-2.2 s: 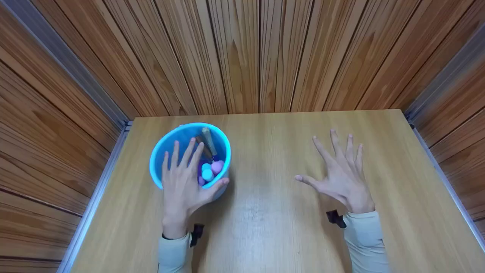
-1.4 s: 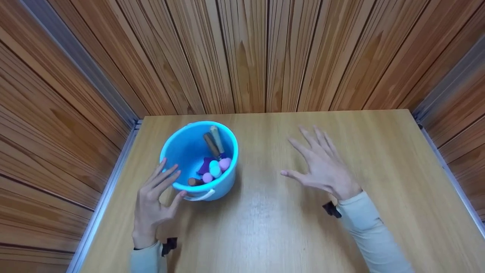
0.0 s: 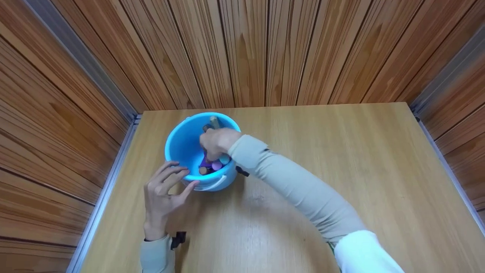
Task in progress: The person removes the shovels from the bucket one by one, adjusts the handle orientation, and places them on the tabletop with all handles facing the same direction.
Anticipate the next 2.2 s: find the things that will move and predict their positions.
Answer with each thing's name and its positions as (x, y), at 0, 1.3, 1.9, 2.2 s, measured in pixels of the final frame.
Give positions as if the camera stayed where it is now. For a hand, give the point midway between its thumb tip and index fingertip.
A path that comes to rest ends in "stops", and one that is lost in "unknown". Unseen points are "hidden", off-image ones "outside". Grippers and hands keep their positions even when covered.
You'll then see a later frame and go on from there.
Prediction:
light blue plastic shovel: hidden hidden (203, 155) (210, 145)
right hand: (209, 159) (210, 161) (210, 148) (218, 144)

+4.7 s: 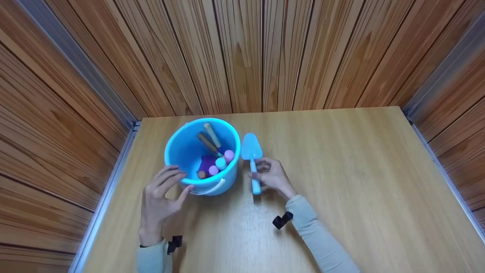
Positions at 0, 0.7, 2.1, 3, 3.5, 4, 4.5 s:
light blue plastic shovel: (252, 162) (251, 170) (250, 190) stops
right hand: (255, 168) (254, 176) (256, 173) (234, 130) (209, 141) (200, 153) (209, 148)

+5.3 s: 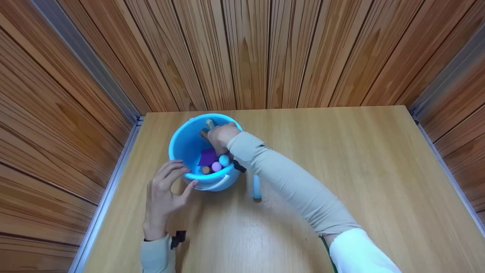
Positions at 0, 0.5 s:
purple shovel with pink handle: (210, 156) (212, 146)

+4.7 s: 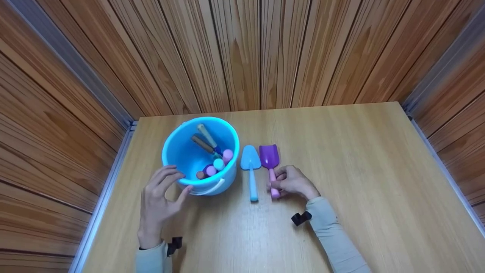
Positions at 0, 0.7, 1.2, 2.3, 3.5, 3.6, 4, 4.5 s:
purple shovel with pink handle: (271, 170) (267, 179) stops
dark blue shovel with pale wooden handle: (212, 143) (212, 143) (212, 143) (212, 143) (214, 141) (214, 140) (220, 145) (216, 125)
right hand: (276, 181) (277, 180) (284, 159) (213, 145) (223, 148) (222, 147) (224, 137) (225, 116)

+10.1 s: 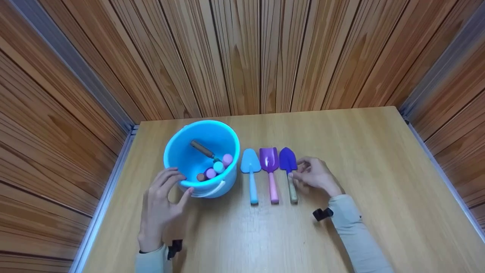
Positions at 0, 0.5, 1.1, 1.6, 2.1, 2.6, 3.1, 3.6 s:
right hand: (297, 170) (278, 144) (231, 132) (210, 151) (210, 157) (212, 153) (221, 153) (216, 145)

